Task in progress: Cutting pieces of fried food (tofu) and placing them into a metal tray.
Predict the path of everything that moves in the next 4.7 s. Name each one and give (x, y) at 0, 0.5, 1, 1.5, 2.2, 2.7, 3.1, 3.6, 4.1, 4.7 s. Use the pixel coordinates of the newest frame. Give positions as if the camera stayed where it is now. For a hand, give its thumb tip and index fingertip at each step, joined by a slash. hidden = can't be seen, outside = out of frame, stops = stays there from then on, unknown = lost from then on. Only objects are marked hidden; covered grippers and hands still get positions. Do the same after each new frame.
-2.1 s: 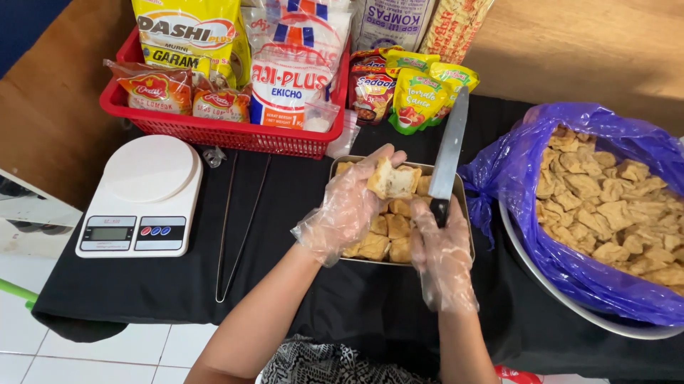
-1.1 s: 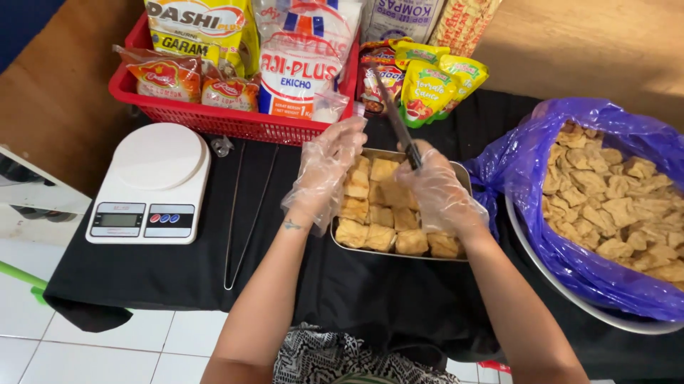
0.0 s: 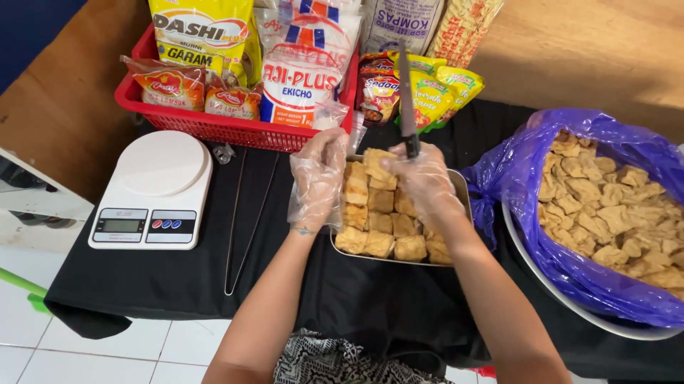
kitchen knife with black handle: (408, 112) (388, 115) (389, 116) (459, 138) (503, 168) outside outside (669, 231) (675, 231) outside
fried tofu cube: (379, 165) (376, 172) (377, 174) (386, 178) stops
left hand: (345, 138)/(342, 133) (371, 169)/(370, 163) (367, 175)/(359, 174) (372, 161)/(363, 175) (350, 166)/(350, 174) (353, 157)/(337, 182) (353, 158)/(333, 182) (358, 159)/(345, 185) (356, 161)/(360, 171) (358, 161)/(357, 178)
right hand: (381, 163)/(392, 152) (369, 165)/(376, 150) (372, 170)/(376, 155) (427, 175)/(425, 177) (483, 202)/(470, 202) (639, 244)/(668, 247) (640, 270)/outside (625, 271)/outside (625, 268)/(672, 290) (658, 281)/(681, 290)

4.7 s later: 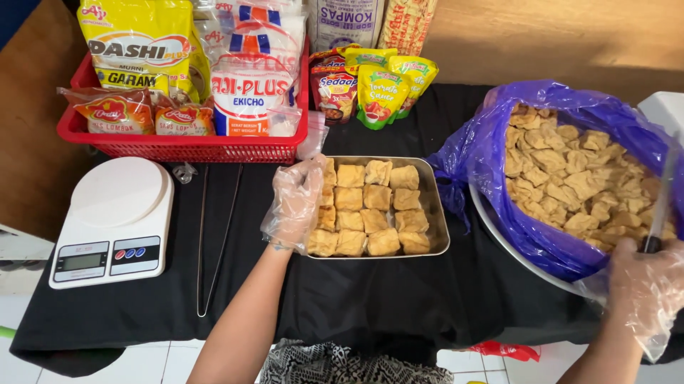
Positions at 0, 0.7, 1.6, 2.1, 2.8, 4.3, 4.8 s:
kitchen knife with black handle: (660, 208) (650, 211) (638, 210) (603, 154) (556, 187) (517, 109) (439, 109)
fried tofu cube: hidden hidden hidden hidden hidden (460, 168) (379, 156)
left hand: (319, 163)/(321, 180) (320, 162)/(316, 187) (324, 161)/(317, 188) (325, 159)/(326, 183) (324, 161)/(331, 164) (379, 156)/(373, 139) (387, 156)/(373, 124)
right hand: (629, 241)/(652, 247) (620, 244)/(659, 252) (618, 245)/(657, 256) (594, 190)/(617, 201) (538, 217)/(565, 189) (462, 167)/(477, 146) (406, 139)/(403, 138)

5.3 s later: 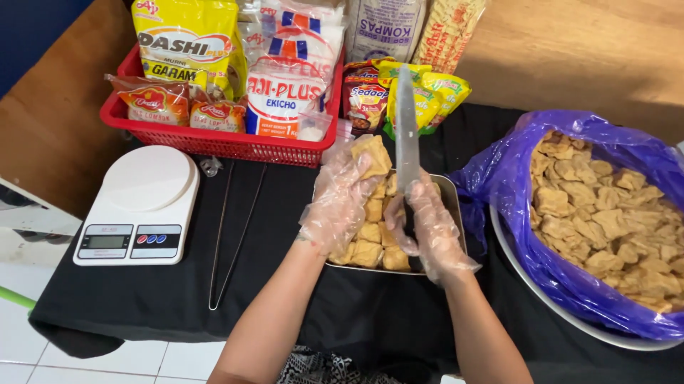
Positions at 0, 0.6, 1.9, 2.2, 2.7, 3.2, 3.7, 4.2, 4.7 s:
kitchen knife with black handle: (407, 155) (383, 164) (364, 183) (363, 186) (397, 159) (434, 158) (439, 159) (430, 158) (386, 143)
fried tofu cube: (370, 156) (352, 143) (353, 147) (346, 143) (367, 153) (389, 174) (403, 179) (394, 176) (387, 178)
left hand: (372, 148)/(366, 139) (350, 143)/(343, 122) (355, 140)/(345, 123) (350, 137)/(329, 119) (367, 156)/(350, 127) (376, 177)/(390, 143) (384, 176)/(390, 142) (396, 180)/(391, 151) (304, 145)/(300, 137)
right hand: (413, 182)/(404, 160) (393, 200)/(398, 163) (374, 212)/(372, 174) (376, 212)/(367, 174) (394, 193)/(396, 172) (413, 178)/(416, 197) (420, 181)/(424, 187) (405, 180)/(407, 192) (394, 173)/(399, 167)

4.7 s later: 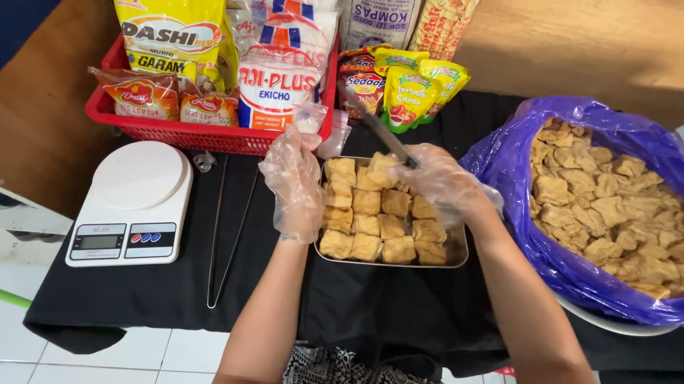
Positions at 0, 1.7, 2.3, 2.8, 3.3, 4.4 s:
kitchen knife with black handle: (383, 133) (614, 144) (565, 159) (569, 129) (446, 146) (421, 201)
fried tofu cube: (384, 170) (370, 176) (370, 176) hidden hidden hidden
fried tofu cube: hidden hidden hidden (490, 168) (384, 159) (396, 175)
left hand: (298, 138)/(294, 129) (301, 149)/(299, 141) (305, 152)/(307, 143) (377, 165)/(371, 129) (388, 153)/(376, 134) (401, 175)/(410, 164)
right hand: (392, 164)/(396, 159) (576, 185)/(585, 178) (544, 198)/(571, 195) (493, 177)/(519, 169) (434, 171)/(449, 140) (416, 241)/(439, 203)

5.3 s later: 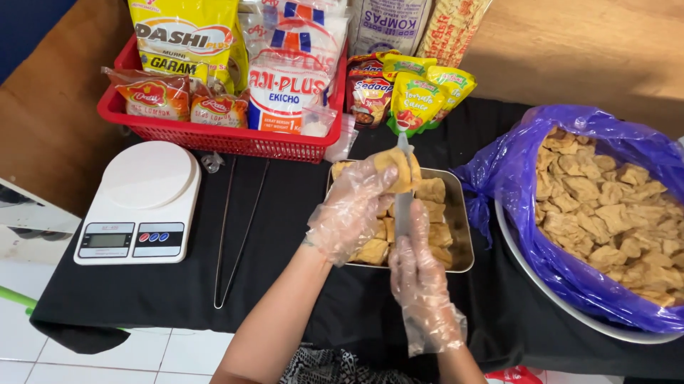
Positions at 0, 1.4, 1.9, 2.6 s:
kitchen knife with black handle: (403, 211) (419, 199) (421, 198) (427, 195)
fried tofu cube: (397, 171) (385, 179) (387, 178) (401, 179)
left hand: (411, 165)/(408, 154) (370, 170)/(406, 138) (371, 171)/(406, 139) (387, 167)/(408, 142)
right hand: (402, 242)/(419, 210) (424, 224)/(432, 188) (426, 224)/(433, 190) (430, 219)/(437, 190)

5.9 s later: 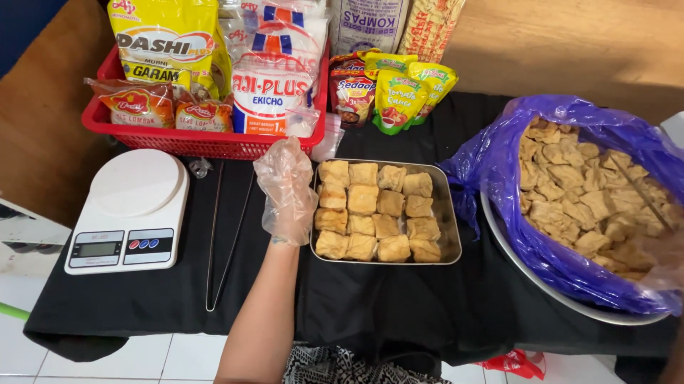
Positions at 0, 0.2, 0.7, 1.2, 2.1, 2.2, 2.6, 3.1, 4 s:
kitchen knife with black handle: hidden hidden hidden hidden (453, 156) (455, 149) (419, 190) (401, 210) (400, 200)
fried tofu cube: hidden hidden hidden hidden (399, 174) (398, 170) (373, 156) (373, 158) (386, 171)
left hand: (298, 155)/(288, 139) (291, 151)/(289, 143) (305, 149)/(301, 179) (316, 145)/(311, 178) (410, 187)/(400, 149) (406, 178)/(394, 138) (369, 155)/(362, 141) (370, 159)/(368, 132) (390, 168)/(387, 139)

